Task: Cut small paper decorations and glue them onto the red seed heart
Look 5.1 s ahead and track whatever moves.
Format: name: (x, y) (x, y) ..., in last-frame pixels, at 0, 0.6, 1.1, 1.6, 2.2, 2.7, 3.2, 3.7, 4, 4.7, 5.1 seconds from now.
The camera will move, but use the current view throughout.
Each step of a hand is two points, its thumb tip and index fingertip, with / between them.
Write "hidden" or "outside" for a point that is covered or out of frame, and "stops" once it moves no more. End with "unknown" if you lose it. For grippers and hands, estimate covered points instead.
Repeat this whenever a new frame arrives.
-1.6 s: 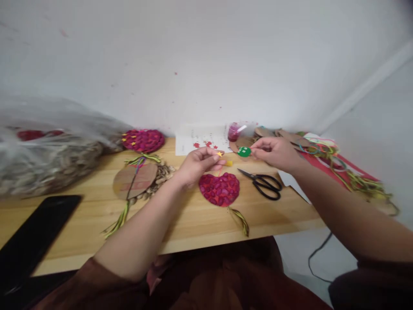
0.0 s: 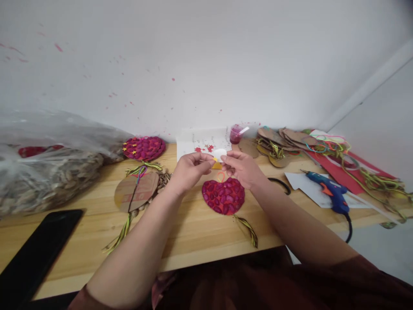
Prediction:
small yellow paper star: (215, 159) (215, 163) (215, 164) (215, 164) (216, 165) (218, 164) (218, 162) (220, 162) (220, 170) (220, 189) (220, 189)
small round green-and-white paper piece: (220, 155) (217, 157) (218, 158) (216, 156) (215, 158) (217, 160) (219, 159) (219, 158) (219, 159) (215, 160) (212, 158)
left hand: (216, 163)/(214, 163) (217, 164)/(214, 164) (218, 164)/(216, 165) (218, 162)/(209, 156) (217, 163)/(209, 160) (205, 148)/(208, 159) (203, 147)/(207, 162) (209, 151)/(212, 159) (219, 163)/(213, 164) (215, 162)/(209, 166) (213, 161)/(207, 164)
right hand: (221, 157)/(224, 160) (217, 164)/(214, 167) (217, 162)/(217, 170) (218, 159)/(218, 167) (217, 161)/(220, 165) (218, 162)/(225, 168) (219, 161)/(227, 167) (220, 160)/(227, 166) (219, 161)/(227, 166) (220, 160)/(223, 166) (224, 189)/(225, 189)

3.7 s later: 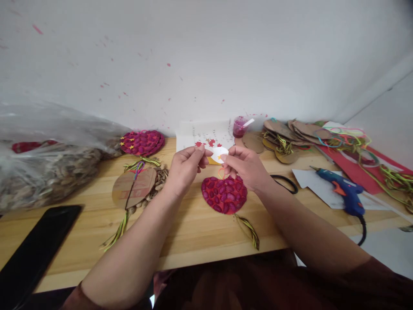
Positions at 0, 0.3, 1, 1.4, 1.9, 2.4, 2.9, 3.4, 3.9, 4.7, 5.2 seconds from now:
small yellow paper star: (220, 158) (220, 166) (220, 187) (220, 187) (219, 188) (219, 187) (219, 189) (218, 189) (218, 189) hidden hidden
small round green-and-white paper piece: (219, 154) (219, 155) (214, 156) (211, 153) (212, 154) (211, 155) (211, 155) (210, 156) (211, 156) (219, 160) (220, 161)
left hand: (207, 146)/(211, 155) (219, 160)/(213, 160) (214, 158)/(209, 162) (213, 157)/(206, 160) (212, 158)/(206, 160) (212, 158)/(206, 160) (212, 158)/(206, 161) (211, 159)/(205, 161) (211, 159)/(205, 161) (220, 165)/(215, 166) (220, 165)/(216, 164)
right hand: (220, 156)/(228, 162) (219, 157)/(227, 163) (220, 156)/(224, 162) (225, 186)/(225, 187) (226, 186)/(228, 188) (223, 186)/(230, 188) (224, 186)/(225, 188) (223, 185)/(226, 188) (221, 187)/(224, 188) (222, 163)/(224, 164) (223, 162)/(225, 163)

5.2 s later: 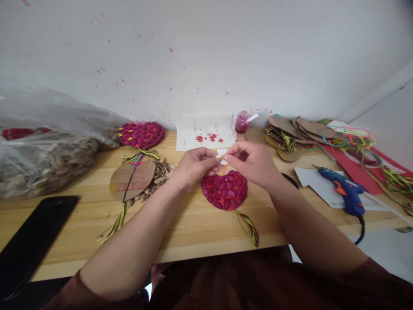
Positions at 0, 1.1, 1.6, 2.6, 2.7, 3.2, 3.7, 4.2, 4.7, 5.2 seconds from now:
small yellow paper star: hidden (224, 156) (225, 155) (224, 158) (225, 158) (225, 158) (222, 161) (221, 160) (220, 162) (220, 166)
left hand: (222, 161)/(218, 159) (225, 157)/(220, 157) (214, 145)/(216, 154) (217, 150)/(217, 164) (216, 152)/(217, 162) (218, 157)/(220, 155) (223, 162)/(216, 164) (222, 161)/(215, 162) (221, 161)/(215, 163) (220, 166)/(215, 167)
right hand: (225, 158)/(227, 159) (223, 155)/(228, 159) (225, 154)/(231, 158) (225, 156)/(233, 159) (225, 156)/(232, 159) (225, 156)/(231, 159) (222, 159)/(229, 162) (223, 161)/(225, 162) (222, 163)/(225, 164) (223, 167)/(227, 168)

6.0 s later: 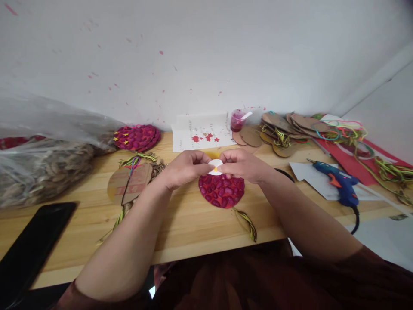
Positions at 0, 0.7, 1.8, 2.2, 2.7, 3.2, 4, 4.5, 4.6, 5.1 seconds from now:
small yellow paper star: (215, 169) (212, 161) (195, 135) (180, 129) (183, 132) (184, 133) (186, 135) stops
small round green-and-white paper piece: (216, 166) (213, 159) (194, 132) (178, 127) (181, 130) (181, 132) (183, 132) stops
black scissors: (283, 175) (283, 175) (233, 173) (199, 169) (197, 174) (197, 173) (198, 175) stops
left hand: (215, 168)/(209, 170) (214, 161)/(210, 162) (194, 133)/(192, 138) (178, 127)/(179, 133) (181, 131)/(182, 140) (181, 133)/(182, 142) (184, 135)/(184, 143) stops
right hand: (218, 170)/(221, 170) (229, 150)/(232, 157) (239, 179)/(233, 184) (195, 172)/(204, 183) (191, 179)/(201, 183) (191, 179)/(201, 184) (193, 179)/(202, 187) (193, 179)/(203, 186) (193, 179)/(204, 186) (193, 179)/(206, 188)

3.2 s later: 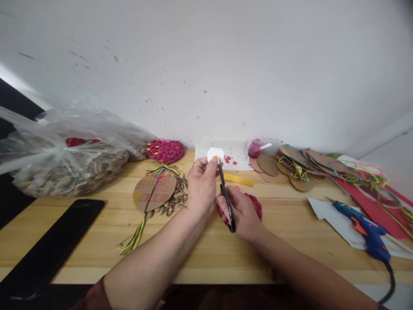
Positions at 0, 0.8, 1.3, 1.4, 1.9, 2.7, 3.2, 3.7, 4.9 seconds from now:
small yellow paper star: (217, 157) (219, 158) (219, 159) (219, 160) (220, 160) (218, 155) (237, 179) (240, 186) (240, 186)
small round green-and-white paper piece: (216, 155) (217, 156) (217, 156) (217, 156) (218, 158) (217, 153) (236, 176) (240, 183) (239, 183)
black scissors: (226, 195) (226, 196) (227, 196) (227, 196) (229, 199) (245, 193) (276, 212) hidden (279, 217)
left hand: (216, 157)/(214, 163) (218, 158)/(215, 164) (219, 159)/(215, 165) (219, 159)/(216, 166) (219, 160)/(216, 166) (221, 154)/(213, 159) (236, 179)/(232, 180) (239, 186)/(238, 186) (239, 186)/(236, 186)
right hand: (217, 199)/(223, 205) (218, 199)/(224, 208) (218, 198)/(225, 207) (218, 199)/(225, 207) (218, 199)/(228, 209) (234, 201)/(247, 206) (264, 221)/(280, 219) unknown

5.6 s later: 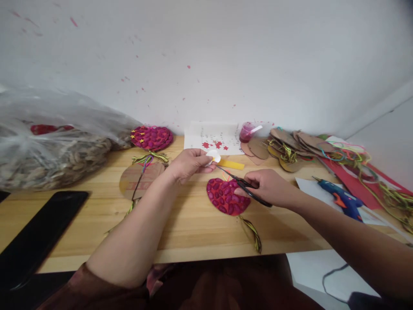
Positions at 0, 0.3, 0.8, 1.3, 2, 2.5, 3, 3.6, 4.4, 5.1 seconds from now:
small yellow paper star: (212, 159) (213, 156) (213, 149) (216, 150) (215, 151) (216, 152) (217, 153) (217, 154) (217, 154) (227, 170)
small round green-and-white paper piece: (214, 157) (206, 157) (212, 145) (215, 147) (215, 147) (216, 148) (216, 149) (217, 150) (217, 150) (226, 166)
black scissors: (243, 184) (244, 187) (242, 182) (243, 181) (243, 181) (243, 182) (243, 183) (244, 184) (243, 183) (246, 159)
left hand: (215, 159)/(210, 160) (205, 161)/(199, 161) (215, 147)/(209, 151) (215, 150)/(211, 152) (215, 151)/(211, 153) (217, 152)/(212, 154) (216, 152)/(212, 154) (217, 153)/(213, 155) (218, 154)/(214, 156) (226, 169)/(223, 170)
right hand: (236, 193)/(253, 193) (235, 194)/(255, 194) (230, 187)/(249, 191) (231, 186)/(248, 191) (231, 185)/(250, 191) (231, 186)/(250, 191) (231, 187)/(250, 192) (232, 187)/(251, 193) (232, 186)/(251, 193) (235, 172)/(238, 171)

